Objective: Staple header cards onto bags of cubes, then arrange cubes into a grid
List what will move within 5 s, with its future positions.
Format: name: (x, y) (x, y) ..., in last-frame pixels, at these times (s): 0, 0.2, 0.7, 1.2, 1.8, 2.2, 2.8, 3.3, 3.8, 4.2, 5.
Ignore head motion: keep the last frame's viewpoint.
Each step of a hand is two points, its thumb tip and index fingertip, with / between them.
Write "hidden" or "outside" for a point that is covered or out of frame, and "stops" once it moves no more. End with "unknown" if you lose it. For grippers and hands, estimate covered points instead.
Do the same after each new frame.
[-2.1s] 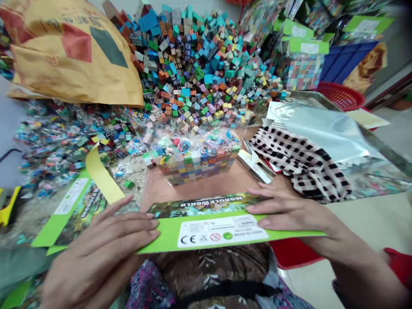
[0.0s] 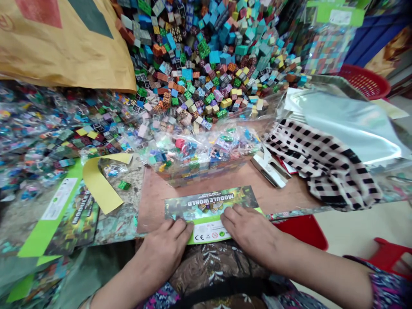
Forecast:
green Module World header card: (211, 215) (211, 215) (212, 216) (212, 215) (212, 214) (211, 215) (213, 215) (213, 217) (215, 223) (214, 224) hidden
left hand: (181, 234)/(192, 225) (184, 235)/(197, 224) (184, 240)/(193, 229) (184, 238)/(188, 228) (182, 240)/(185, 234) (180, 236)/(189, 228) (183, 239)/(191, 231) (172, 235)/(188, 227) (172, 246)/(187, 236) (170, 250)/(185, 235) (220, 237)/(218, 217)
right hand: (234, 224)/(226, 225) (228, 225)/(221, 224) (235, 230)/(226, 226) (238, 227)/(229, 225) (244, 224)/(233, 222) (236, 225)/(223, 217) (241, 222)/(231, 220) (242, 222)/(231, 218) (242, 226)/(236, 232) (244, 227)/(236, 228) (253, 235)/(239, 215)

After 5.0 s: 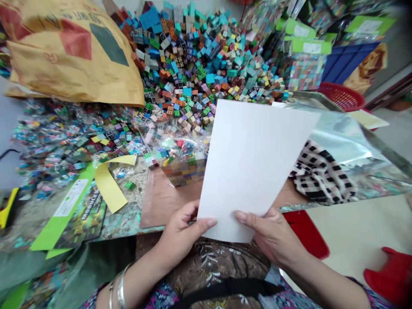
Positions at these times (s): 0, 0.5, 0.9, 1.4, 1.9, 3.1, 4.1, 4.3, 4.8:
green Module World header card: (248, 167) (256, 191) (227, 205) (218, 209) (216, 213) hidden hidden hidden hidden
left hand: (213, 220)/(212, 208) (201, 203)/(204, 187) (198, 232)/(206, 212) (187, 233)/(203, 218) (185, 237)/(199, 224) (187, 207)/(184, 203) (204, 227)/(199, 197) (207, 233)/(198, 195) (198, 219)/(202, 198)
right hand: (238, 215)/(229, 203) (256, 205)/(246, 203) (237, 212)/(230, 212) (249, 229)/(239, 218) (238, 220)/(226, 211) (238, 196)/(241, 194) (202, 229)/(196, 198) (192, 229)/(189, 198) (213, 222)/(201, 203)

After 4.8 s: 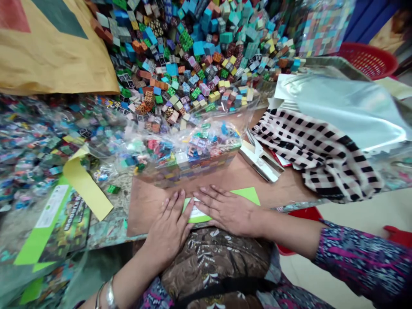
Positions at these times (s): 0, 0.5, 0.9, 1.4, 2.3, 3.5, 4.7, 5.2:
green Module World header card: (211, 206) (202, 206) (201, 206) (201, 206) (193, 217) hidden (206, 213) (204, 211)
green Module World header card: hidden hidden hidden hidden (180, 215) (196, 210) (134, 241) (69, 222)
left hand: (191, 223)/(194, 200) (194, 232)/(184, 200) (181, 237)/(177, 207) (192, 234)/(192, 205) (159, 229)/(165, 212) (183, 217)/(183, 224) (69, 269)/(81, 267) unknown
right hand: (207, 225)/(194, 204) (188, 230)/(180, 201) (221, 224)/(210, 197) (204, 228)/(198, 196) (218, 215)/(204, 203) (220, 223)/(200, 216) (237, 221)/(231, 222) (239, 220)/(233, 220)

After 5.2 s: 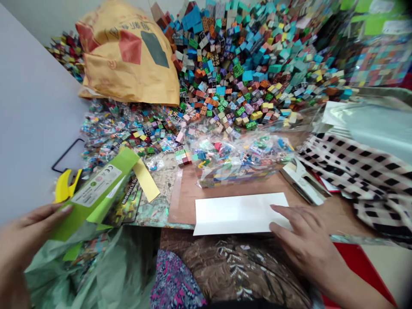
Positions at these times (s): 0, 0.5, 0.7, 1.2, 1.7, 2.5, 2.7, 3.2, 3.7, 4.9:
green Module World header card: (241, 214) (240, 213) (240, 212) (239, 212) (239, 212) (240, 209) (239, 217) (243, 216) (243, 226) (248, 130)
green Module World header card: (144, 192) (112, 177) (112, 177) (105, 186) stops
yellow sticker backing strip: (143, 176) (143, 176) (143, 176) (134, 163) (138, 164) (144, 165) (158, 178) stops
right hand: (279, 230)/(271, 229) (277, 228)/(268, 227) (277, 228)/(268, 227) (272, 231)/(265, 230) (272, 229)/(264, 228) (280, 226)/(266, 224) (284, 228)/(268, 227) (273, 223)/(269, 200) (306, 244)/(286, 223) (309, 113)/(288, 111)

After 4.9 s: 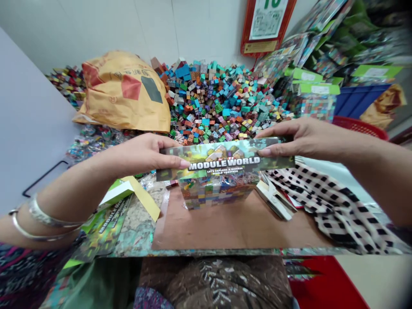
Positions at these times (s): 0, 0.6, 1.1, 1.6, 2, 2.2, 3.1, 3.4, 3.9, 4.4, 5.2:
green Module World header card: (224, 160) (222, 165) (221, 161) (220, 161) (217, 162) (217, 161) (205, 162) (203, 163) (203, 163) (221, 159) (222, 161)
silver plier stapler: (276, 199) (276, 199) (276, 199) (276, 199) (276, 199) (276, 199) (276, 199) (276, 199) (276, 199) (276, 199) (290, 191)
left hand: (177, 159)/(177, 152) (189, 176)/(188, 160) (190, 169)/(185, 168) (191, 169)/(179, 171) (192, 167)/(186, 169) (192, 167)/(186, 170) (190, 166)/(184, 169) (188, 171)/(182, 170) stops
right hand: (260, 151)/(252, 147) (257, 163)/(248, 152) (255, 162)/(244, 154) (246, 165)/(250, 162) (238, 162)/(246, 164) (236, 163)/(243, 164) (201, 167)/(203, 164) (201, 167)/(204, 166) (201, 167)/(200, 164) (304, 124)/(296, 123) (288, 180)/(287, 176)

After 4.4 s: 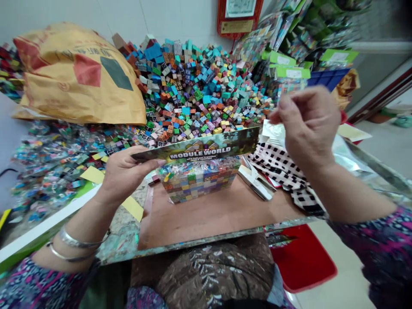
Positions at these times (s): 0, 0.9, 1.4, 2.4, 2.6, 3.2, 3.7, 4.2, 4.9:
green Module World header card: (201, 149) (202, 151) (202, 152) (173, 158) (172, 158) (187, 158) (189, 157) (190, 158) (199, 154)
silver plier stapler: (256, 180) (269, 174) hidden (75, 134) (78, 134) (109, 116) (126, 109) (140, 103) (177, 88)
left hand: (165, 160)/(158, 164) (164, 163)/(159, 162) (164, 163)/(160, 163) (164, 163)/(162, 167) (164, 163)/(163, 166) (171, 179)/(157, 145) (173, 174)/(166, 150) (166, 171)/(170, 163) (166, 167)/(167, 164)
right hand: (278, 105)/(271, 105) (267, 163)/(266, 159) unknown

